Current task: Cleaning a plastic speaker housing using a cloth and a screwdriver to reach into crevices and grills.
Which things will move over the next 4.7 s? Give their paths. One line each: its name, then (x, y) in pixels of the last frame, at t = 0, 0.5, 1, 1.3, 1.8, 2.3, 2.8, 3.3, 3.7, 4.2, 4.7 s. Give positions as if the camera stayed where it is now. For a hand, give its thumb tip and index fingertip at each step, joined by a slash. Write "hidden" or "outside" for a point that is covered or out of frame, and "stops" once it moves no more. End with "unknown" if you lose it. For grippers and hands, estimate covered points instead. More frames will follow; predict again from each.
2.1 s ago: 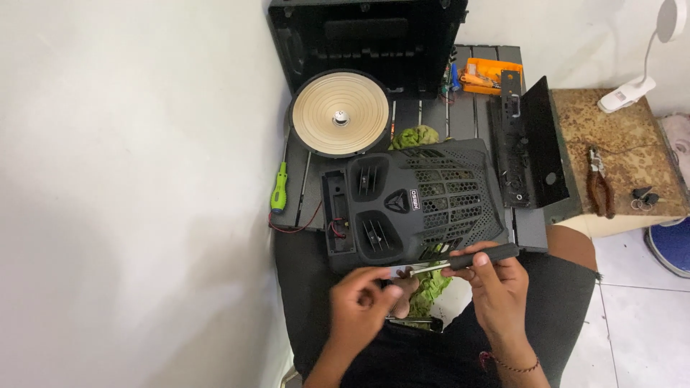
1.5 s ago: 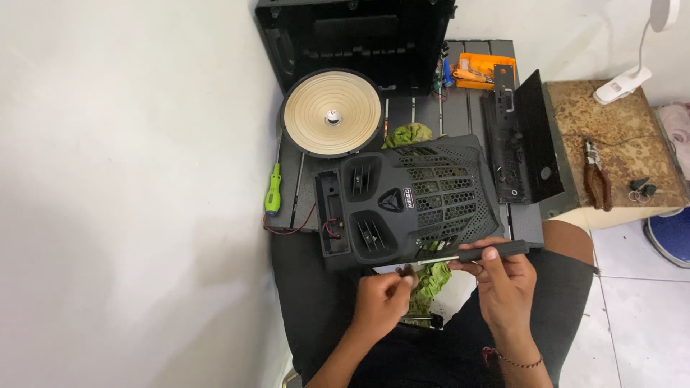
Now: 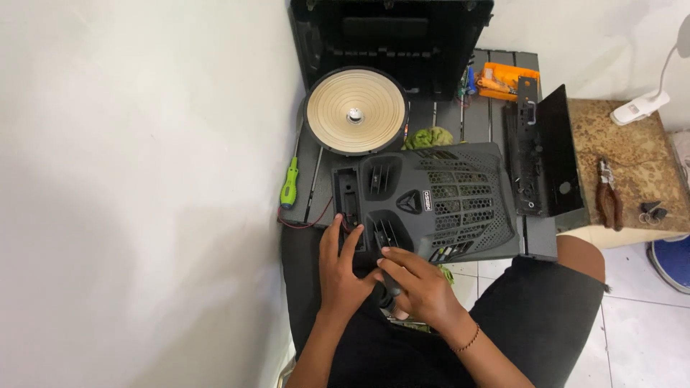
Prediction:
black-handled screwdriver: (389, 280) (442, 251) (429, 247) (424, 246) (422, 240) (429, 243) (389, 156) (386, 154) (410, 150) (411, 142) (427, 190)
right hand: (385, 280)/(383, 262) (436, 259)/(441, 241) (425, 246)/(425, 234) (416, 243)/(416, 232) (415, 246)/(419, 234) (420, 250)/(421, 242) (379, 159)/(386, 154) (377, 150)/(384, 152) (402, 151)/(411, 153) (404, 142)/(409, 139) (419, 192)/(421, 184)

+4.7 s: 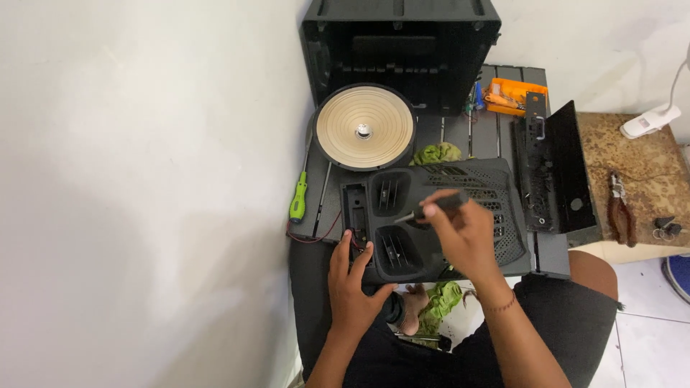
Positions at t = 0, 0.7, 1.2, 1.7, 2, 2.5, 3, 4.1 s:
black-handled screwdriver: (431, 208) (394, 284) (385, 277) (393, 286) (395, 292) (393, 301) (389, 294) (399, 279)
right hand: (424, 209)/(426, 202) (387, 290)/(385, 272) (381, 282)/(379, 263) (391, 289)/(384, 267) (392, 305)/(384, 278) (398, 308)/(380, 292) (387, 293)/(381, 275) (387, 287)/(386, 269)

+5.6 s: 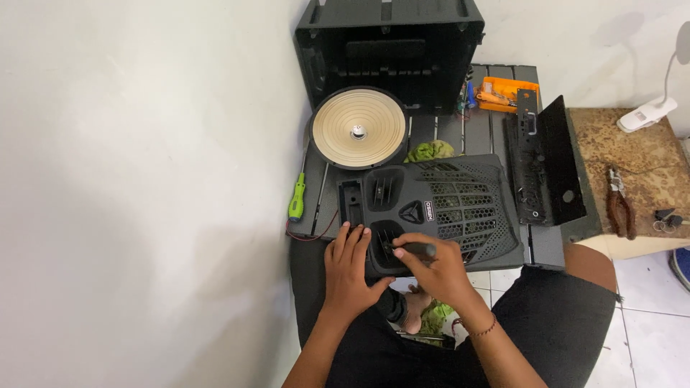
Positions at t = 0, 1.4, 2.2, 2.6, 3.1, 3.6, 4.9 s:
black-handled screwdriver: (413, 249) (422, 244) (421, 252) (504, 235) (461, 153) (419, 310) (443, 287)
left hand: (395, 277)/(371, 231) (396, 275)/(372, 230) (392, 280)/(394, 267) (371, 292)/(364, 278) (358, 299)/(338, 278) (415, 316)/(420, 304) (415, 306)/(412, 293)
right hand: (399, 250)/(397, 245) (411, 249)/(407, 245) (412, 259)/(408, 255) (499, 233)/(486, 234) (460, 166)/(452, 148) (432, 338)/(420, 295) (473, 289)/(475, 280)

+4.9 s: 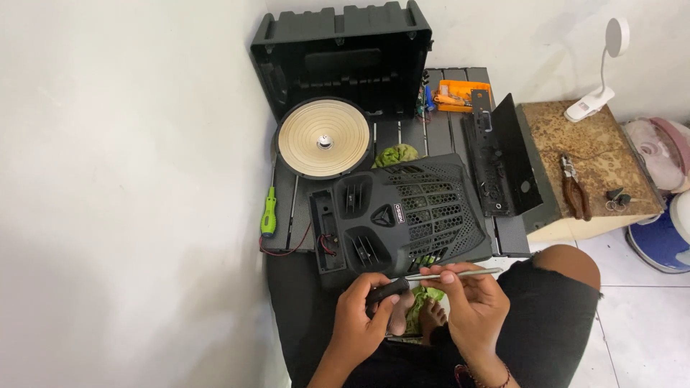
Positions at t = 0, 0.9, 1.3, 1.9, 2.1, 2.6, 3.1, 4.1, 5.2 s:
black-handled screwdriver: (418, 279) (419, 279) (405, 279) (404, 273) (399, 256) (412, 195) (427, 132) hidden (427, 126)
black speaker grille panel: (399, 218) (399, 218) (399, 218) (399, 218) (399, 218) (399, 218) (399, 218) (396, 233) (385, 223)
green cleaning cloth: (396, 156) (396, 156) (396, 156) (396, 156) (396, 156) (396, 156) (396, 156) (402, 139) (372, 260)
left hand: (393, 301)/(390, 288) (399, 303)/(398, 291) (393, 294)/(397, 282) (397, 288)/(398, 275) (394, 281)/(396, 261) (391, 298)/(380, 249) (326, 291)/(313, 283) (328, 289)/(334, 274) (329, 273)/(338, 268)
right hand: (446, 277)/(447, 268) (439, 269)/(438, 266) (431, 270)/(423, 260) (419, 275)/(412, 266) (395, 284)/(397, 250) (420, 212)/(411, 186) (434, 129)/(424, 128) (424, 121)/(426, 135) (362, 316)/(372, 297)

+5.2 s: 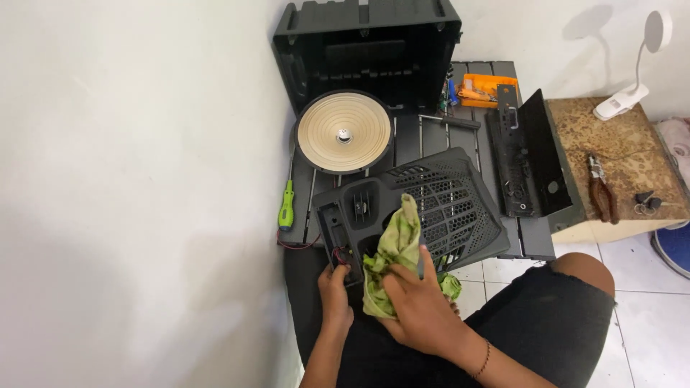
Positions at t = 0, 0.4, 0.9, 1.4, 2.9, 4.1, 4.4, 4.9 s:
black speaker grille panel: (410, 219) (413, 217) (415, 217) (413, 216) (422, 216) (422, 214) (425, 215) (424, 219)
green cleaning cloth: (392, 257) (391, 250) (395, 249) (448, 288) (411, 266) (406, 264) (411, 266) (404, 266)
left hand: (344, 267)/(353, 262) (344, 265)/(354, 263) (342, 265)/(351, 260) (345, 262)/(352, 256) (339, 253)/(350, 256) (338, 254)/(351, 255) (340, 255)/(353, 256) (343, 271)/(317, 253)
right hand: (378, 312)/(389, 293) (359, 297)/(368, 248) (362, 299)/(358, 248) (448, 291)/(451, 258) (394, 304)/(382, 246) (401, 250)/(396, 210) (401, 247)/(381, 198) (401, 254)/(384, 215)

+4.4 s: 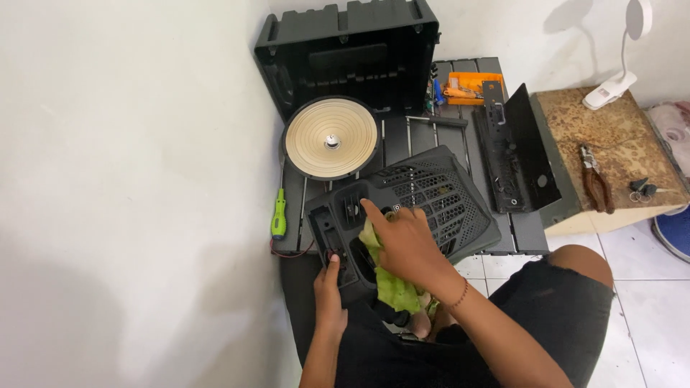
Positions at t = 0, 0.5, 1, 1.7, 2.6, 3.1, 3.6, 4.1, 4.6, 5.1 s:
black speaker grille panel: (400, 218) (394, 221) (397, 219) (396, 217) (394, 214) stops
green cleaning cloth: (390, 269) (385, 268) (385, 268) (394, 271) (442, 278) (451, 273) (412, 244) (412, 251) (398, 244) (413, 249)
left hand: (332, 260)/(346, 260) (335, 276)/(308, 260) (360, 221)/(337, 191) (364, 233)/(356, 217) (367, 238)/(354, 220) (364, 238)/(352, 220) (361, 235)/(351, 220) stops
right hand: (391, 248)/(367, 201) (392, 255)/(372, 218) (387, 255)/(368, 218) (400, 265)/(399, 227) (461, 292)/(450, 258) (474, 247)/(472, 242) (384, 228)/(378, 202) (375, 226)/(372, 228) (360, 216)/(353, 214) (376, 224)/(369, 220)

